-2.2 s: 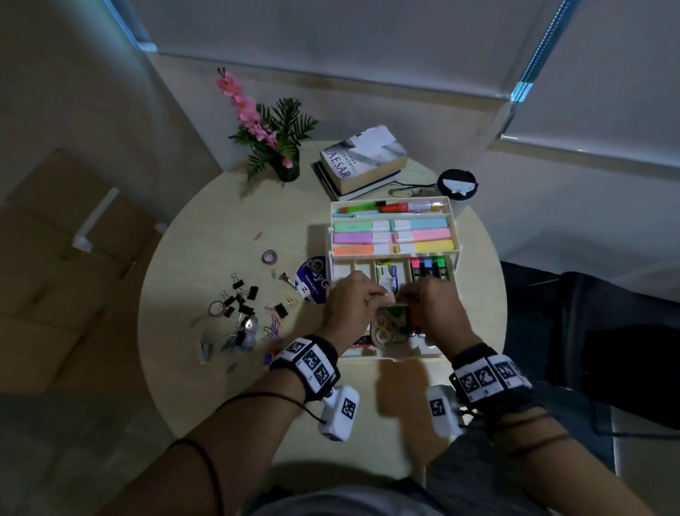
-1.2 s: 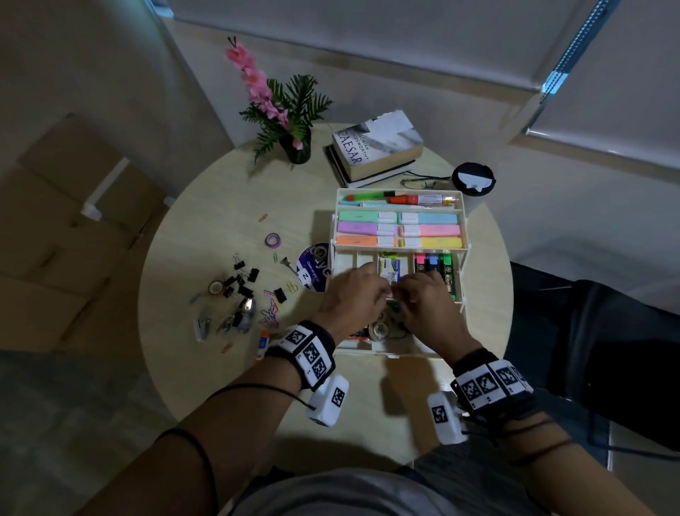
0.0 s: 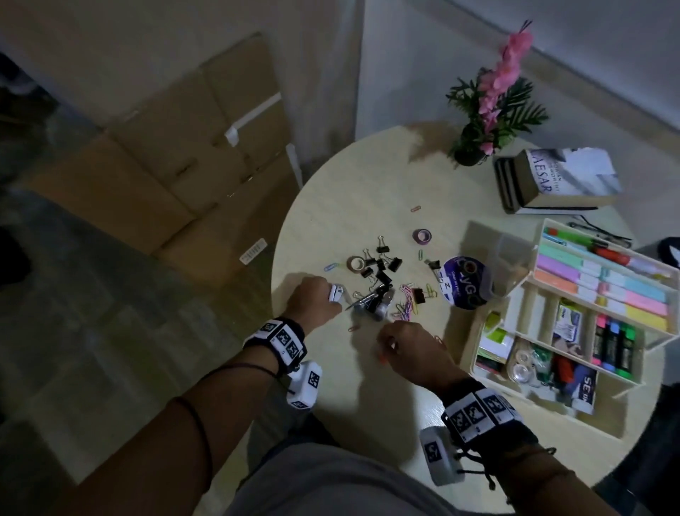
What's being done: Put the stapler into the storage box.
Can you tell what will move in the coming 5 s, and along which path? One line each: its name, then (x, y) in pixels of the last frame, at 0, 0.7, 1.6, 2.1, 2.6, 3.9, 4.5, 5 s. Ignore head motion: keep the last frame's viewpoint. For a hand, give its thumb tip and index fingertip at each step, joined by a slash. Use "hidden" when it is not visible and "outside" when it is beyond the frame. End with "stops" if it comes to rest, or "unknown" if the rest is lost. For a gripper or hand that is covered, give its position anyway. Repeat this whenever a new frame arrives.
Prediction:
small clear plastic case: (336, 294) (405, 303) (494, 354) (569, 389) (640, 417) (606, 416) hidden hidden
shiny clear packet: (382, 304) hidden hidden (525, 324) (612, 337) (584, 330) stops
left hand: (337, 307)/(327, 309) (385, 317)/(387, 308) (410, 302)/(390, 310) (520, 317)/(511, 317) (604, 339)/(599, 340) (596, 340)/(592, 337) (578, 343)/(582, 332) (425, 332)/(431, 328)
right hand: (387, 345)/(383, 348) (402, 303)/(405, 318) (477, 356)/(479, 357) (538, 380)/(543, 378) (608, 410)/(612, 399) (594, 420)/(578, 410) (584, 413)/(582, 407) (513, 378)/(513, 383)

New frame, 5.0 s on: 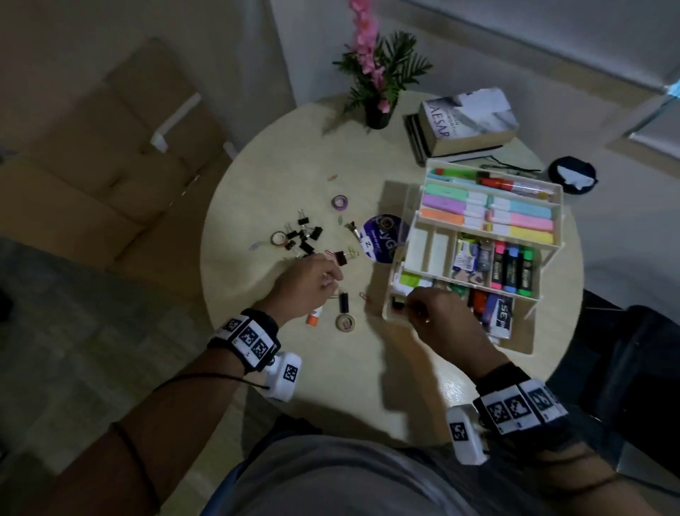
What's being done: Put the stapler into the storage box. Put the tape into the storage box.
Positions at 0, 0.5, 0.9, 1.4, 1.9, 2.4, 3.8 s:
orange glue stick: (314, 315) (314, 315) (318, 303) (316, 282) (366, 282) (415, 312) hidden
small black rectangular stapler: (344, 303) (343, 299) (343, 295) (416, 308) (412, 314) (409, 320) (409, 320)
left hand: (335, 287)/(339, 282) (279, 312)/(280, 296) (318, 311)/(305, 301) (311, 291)/(298, 297) (358, 290)/(360, 280) (400, 305)/(400, 306) (270, 252)/(273, 241)
right hand: (412, 312)/(411, 317) (333, 305)/(336, 282) (337, 294)/(341, 281) (414, 313)/(407, 307) (422, 321)/(399, 317) (454, 320)/(439, 319) (329, 245)/(326, 251)

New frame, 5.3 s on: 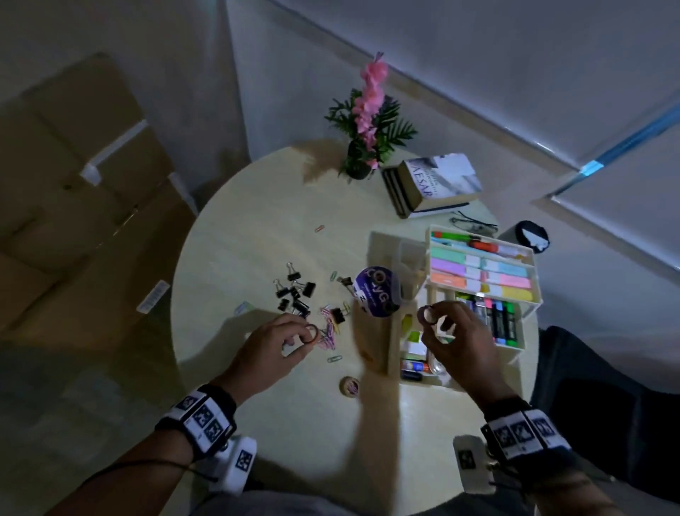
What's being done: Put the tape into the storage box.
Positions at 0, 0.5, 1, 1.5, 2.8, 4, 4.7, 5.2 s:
purple tape roll: (427, 315) (423, 309) (427, 293) (427, 293) (427, 293) (427, 293) hidden hidden
beige tape roll: (309, 333) (336, 347) (408, 325) (424, 301) (424, 306) (424, 306) hidden hidden
yellow tape roll: (350, 386) (350, 386) (350, 386) (350, 386) (350, 386) (349, 373) (460, 371) (431, 321)
small pale tape roll: hidden hidden hidden hidden hidden (359, 318) (427, 302) (426, 300)
left hand: (311, 346)/(306, 344) (340, 365)/(340, 359) (411, 336)/(412, 327) (417, 312)/(419, 318) (377, 277)/(377, 274) (357, 329)/(358, 321) (415, 317)/(427, 323) (405, 345)/(414, 329)
right hand: (427, 335)/(432, 320) (422, 316)/(429, 322) (455, 324)/(453, 322) (465, 357)/(465, 351) (377, 415)/(372, 405) (347, 403)/(347, 372) (468, 382)/(463, 367) (445, 334)/(442, 322)

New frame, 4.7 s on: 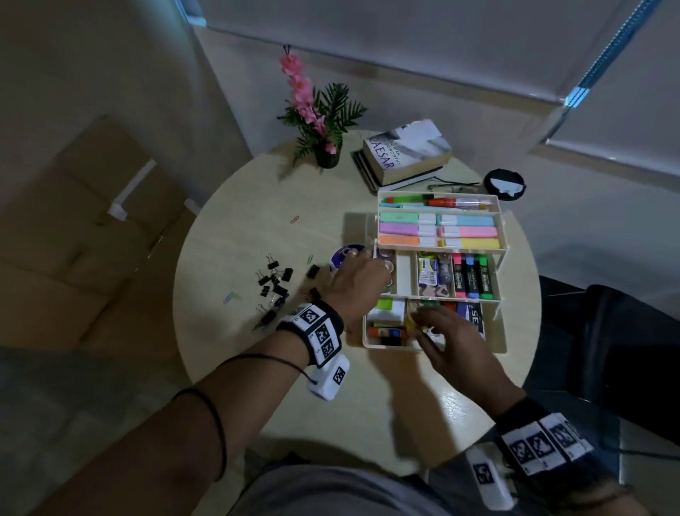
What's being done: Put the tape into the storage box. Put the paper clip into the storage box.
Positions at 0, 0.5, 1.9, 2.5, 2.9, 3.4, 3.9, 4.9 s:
yellow tape roll: (411, 325) (385, 282) stops
black pen: (267, 317) (267, 317) (267, 317) (273, 318) (283, 306) (300, 291) (424, 194) (403, 201)
left hand: (367, 280)/(384, 285) (359, 307)/(368, 292) (229, 346)/(228, 335) (232, 347)/(228, 333) (235, 342)/(230, 330) (246, 328)/(245, 325) (361, 263)/(359, 256) (316, 287)/(319, 281)
right hand: (416, 334)/(410, 320) (397, 292)/(393, 281) (288, 318)/(268, 297) (284, 319)/(281, 311) (287, 305)/(285, 303) (306, 294)/(302, 291) (436, 196)/(434, 194) (411, 211)/(412, 207)

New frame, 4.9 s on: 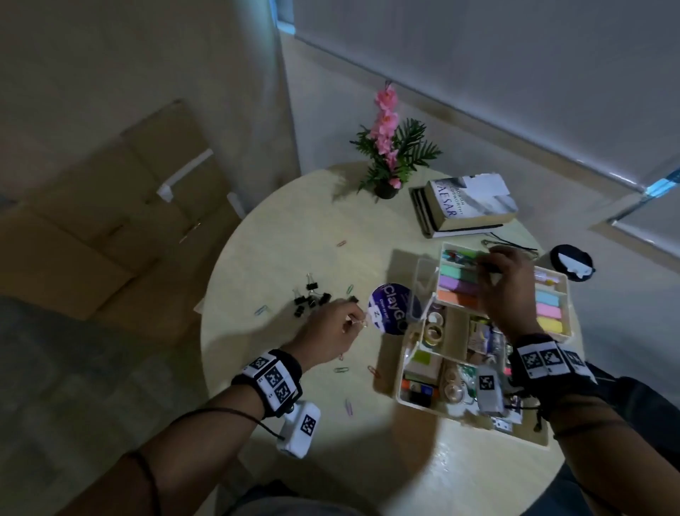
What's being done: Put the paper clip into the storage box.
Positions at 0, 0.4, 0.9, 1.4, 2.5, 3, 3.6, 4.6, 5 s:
black binder clip: (347, 328) (347, 328) (347, 328) (347, 328) (402, 366) (549, 418) (460, 402) hidden hidden
black binder clip: (351, 302) (351, 302) (354, 309) (374, 305) hidden hidden hidden hidden hidden
black binder clip: (317, 317) (317, 317) (317, 317) (317, 317) (322, 314) (366, 322) (447, 376) hidden hidden
small black binder clip: (300, 300) (300, 300) (304, 301) (309, 302) hidden hidden (432, 374) hidden hidden
left hand: (359, 325)/(362, 319) (271, 314)/(275, 296) (275, 304)/(309, 297) (297, 304)/(306, 295) (326, 326)/(317, 311) (371, 336)/(366, 328) (462, 395)/(456, 386) (497, 413)/(486, 408) (477, 423)/(476, 416)
right hand: (476, 272)/(476, 267) (358, 300)/(352, 290) (353, 316)/(350, 310) (362, 308)/(362, 314) (395, 379)/(397, 374) (538, 424)/(537, 421) (456, 413)/(454, 415) (500, 420)/(489, 395) (493, 420)/(474, 404)

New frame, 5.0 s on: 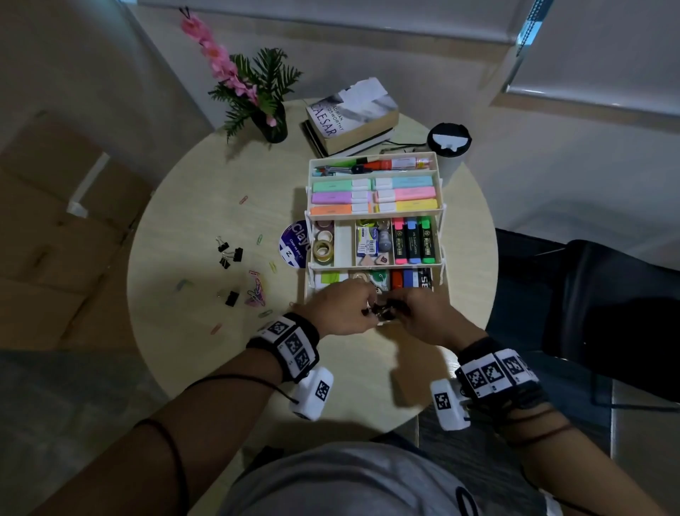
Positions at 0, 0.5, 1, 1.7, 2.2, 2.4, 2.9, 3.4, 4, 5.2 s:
black binder clip: (238, 254) (238, 254) (238, 254) (238, 254) (227, 256) (250, 257) (258, 264) (288, 297) hidden hidden
black binder clip: (223, 247) (223, 247) (223, 247) (223, 247) (223, 247) (223, 247) (223, 247) (223, 254) (294, 293) hidden
black binder clip: (232, 298) (232, 298) (232, 298) (234, 298) (219, 261) (240, 253) (251, 260) (287, 295) hidden hidden
left hand: (374, 316)/(374, 310) (368, 325)/(379, 305) (253, 317)/(259, 310) (212, 270)/(212, 257) (216, 272)/(215, 261) (190, 260)/(188, 260) (217, 254)/(212, 242) (219, 255)/(216, 250) (291, 301)/(286, 294) (370, 322)/(376, 296)
right hand: (395, 310)/(376, 302) (405, 308)/(385, 304) (283, 303)/(276, 302) (232, 302)/(229, 292) (214, 253)/(213, 252) (229, 264)/(226, 248) (238, 269)/(244, 259) (265, 305)/(269, 296) (370, 319)/(382, 313) (394, 309)/(381, 303)

